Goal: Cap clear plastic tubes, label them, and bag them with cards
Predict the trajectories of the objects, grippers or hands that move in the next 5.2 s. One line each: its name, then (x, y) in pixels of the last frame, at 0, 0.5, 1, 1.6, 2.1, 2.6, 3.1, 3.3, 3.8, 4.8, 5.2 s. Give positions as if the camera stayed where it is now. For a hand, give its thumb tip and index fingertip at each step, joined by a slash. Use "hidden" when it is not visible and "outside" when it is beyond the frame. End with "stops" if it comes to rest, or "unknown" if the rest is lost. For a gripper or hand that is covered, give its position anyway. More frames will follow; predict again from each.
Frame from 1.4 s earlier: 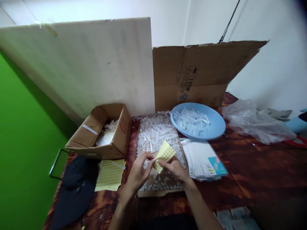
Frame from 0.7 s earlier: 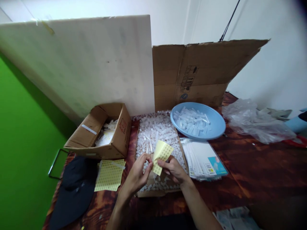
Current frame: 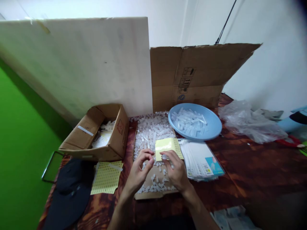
clear plastic tube: (166, 161) (159, 161) (159, 164) (205, 168) (203, 163) (198, 154) (165, 148) (162, 157) hidden hidden hidden
clear bag with white and teal card: (203, 158) (203, 158) (203, 158) (203, 158) (202, 158) (165, 166) (149, 171) (147, 174) (153, 183) (158, 178) (157, 172)
clear plastic tube: hidden hidden hidden hidden hidden hidden hidden hidden (191, 129) (160, 159) (183, 152)
left hand: (153, 159)/(153, 163) (155, 161)/(155, 164) (156, 163)/(155, 159) (198, 152)/(190, 159) (190, 154)/(186, 155) (160, 159)/(157, 156) (143, 160)/(144, 159) (143, 163)/(144, 159) (153, 177)/(154, 171) (157, 166)/(158, 162) (154, 169)/(154, 170)
right hand: (165, 158)/(160, 154) (159, 162)/(153, 160) (158, 164)/(154, 164) (205, 164)/(202, 174) (197, 160)/(194, 149) (201, 150)/(203, 148) (165, 152)/(161, 151) (163, 156)/(152, 162) (187, 130)/(187, 129) (157, 159)/(156, 152) (182, 147)/(190, 146)

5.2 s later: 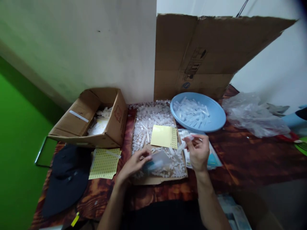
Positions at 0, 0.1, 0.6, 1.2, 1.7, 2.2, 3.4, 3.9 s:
clear bag with white and teal card: (156, 162) (157, 162) (152, 158) (150, 157) (142, 144) (160, 173) (169, 172) (161, 164)
clear plastic tube: (185, 144) (180, 141) (163, 134) (165, 132) hidden hidden hidden hidden
white adhesive backing strip: hidden hidden hidden hidden hidden (148, 144) (97, 123) hidden
left hand: (153, 158)/(152, 159) (153, 155)/(152, 155) (147, 149)/(147, 148) (145, 147)/(145, 146) (138, 144)/(139, 143) (152, 156)/(156, 152) (88, 120)/(84, 121) (133, 153)/(132, 145)
right hand: (184, 139)/(192, 137) (187, 137)/(194, 138) (172, 140)/(165, 141) (174, 140)/(160, 139) (164, 139)/(161, 133) (158, 146)/(154, 144) (168, 145)/(165, 147) (165, 140)/(161, 141)

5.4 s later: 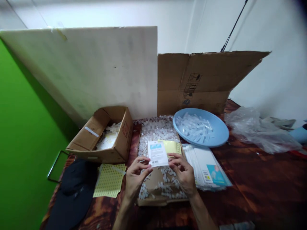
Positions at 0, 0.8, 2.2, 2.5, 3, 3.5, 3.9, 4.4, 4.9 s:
clear bag with white and teal card: (158, 154) (159, 151) (159, 163) (164, 163) (167, 162) (226, 174) hidden hidden hidden
clear plastic tube: hidden hidden hidden hidden hidden hidden hidden (200, 136) (174, 173)
left hand: (151, 167)/(151, 168) (153, 167)/(151, 172) (156, 169)/(150, 176) (158, 168)/(156, 163) (165, 175)/(179, 169) (153, 161)/(154, 156) (167, 185)/(167, 179) (166, 173)/(168, 173) (159, 164)/(160, 166)
right hand: (170, 164)/(169, 165) (170, 162)/(173, 168) (168, 162)/(168, 172) (170, 163)/(171, 170) (176, 161)/(175, 166) (206, 164)/(199, 168) (200, 146)/(199, 149) (200, 139)/(201, 140) (170, 173)/(169, 172)

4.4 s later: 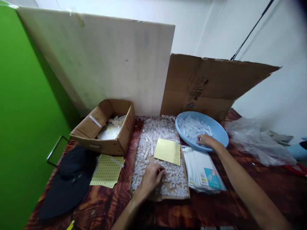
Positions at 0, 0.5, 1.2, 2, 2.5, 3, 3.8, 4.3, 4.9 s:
yellow sticker sheet: (167, 151) (167, 151) (167, 151) (167, 151) (167, 151) (167, 151) (167, 151) (170, 150) (163, 161)
clear plastic tube: (200, 139) (173, 170) (166, 165) (171, 162) (161, 163) (156, 161) (153, 162) (184, 158) (185, 156)
left hand: (163, 170)/(165, 171) (160, 160)/(160, 161) (159, 159)/(158, 161) (148, 160)/(150, 161) (153, 163)/(156, 160) (152, 161)/(154, 158) (138, 148)/(141, 148) (163, 151)/(160, 144) (154, 149)/(154, 150)
right hand: (200, 142)/(200, 143) (169, 169)/(168, 169) (161, 164)/(162, 166) (168, 163)/(164, 159) (160, 164)/(159, 162) (160, 159)/(158, 160) (152, 164)/(151, 162) (182, 158)/(182, 157) (174, 160)/(174, 153)

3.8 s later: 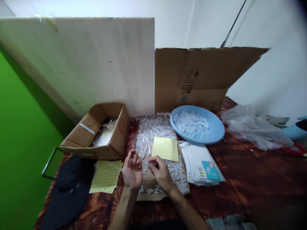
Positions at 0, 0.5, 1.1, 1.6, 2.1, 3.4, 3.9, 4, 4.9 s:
yellow sticker sheet: (165, 148) (166, 149) (158, 162) (165, 159) (153, 175) (159, 174) (158, 176) (157, 170) (158, 171)
clear plastic tube: (149, 164) (179, 156) (179, 154) (191, 151) (167, 166) (168, 165) (168, 164) (168, 158) (157, 160)
left hand: (131, 152)/(135, 151) (160, 151)/(156, 144) (148, 150)/(148, 151) (150, 160)/(152, 153) (151, 157)/(154, 154) (156, 161)/(157, 162) (154, 160)/(156, 163) (153, 158)/(154, 161) (157, 162)/(157, 159)
right hand: (148, 166)/(148, 164) (177, 156)/(178, 155) (169, 159)/(169, 152) (179, 147)/(183, 144) (156, 165)/(155, 168) (160, 163)/(154, 163) (159, 161)/(155, 162) (163, 156)/(163, 150) (160, 162)/(154, 159)

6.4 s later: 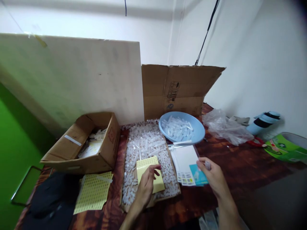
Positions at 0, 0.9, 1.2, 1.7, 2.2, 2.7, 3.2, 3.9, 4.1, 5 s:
clear plastic tube: (206, 165) (166, 154) (158, 160) (154, 159) hidden hidden hidden hidden hidden hidden
clear bag with white and teal card: (190, 165) (142, 179) (144, 184) (142, 187) (133, 185) (132, 186) (139, 189) (150, 192) (154, 194) (155, 184)
clear bag with white and teal card: (185, 166) (146, 173) stops
clear plastic tube: hidden hidden hidden hidden (159, 149) (155, 151) (149, 163) hidden hidden hidden
white adhesive backing strip: hidden hidden hidden hidden hidden hidden hidden hidden (146, 164) (124, 150)
left hand: (154, 168)/(161, 167) (136, 170)/(138, 172) (141, 175)/(139, 176) (140, 172)/(140, 178) (129, 172)/(129, 179) (128, 174)/(128, 179) (138, 175)/(138, 179) (150, 178)/(154, 174) (147, 170)/(150, 165) (118, 145)/(118, 145)
right hand: (196, 161)/(195, 162) (166, 153)/(167, 147) (160, 155)/(164, 152) (158, 165)/(147, 176) (159, 152)/(155, 150) (158, 150)/(158, 148) (154, 165)/(144, 170) (150, 161)/(145, 163) (148, 167)/(146, 173) (151, 162)/(147, 164)

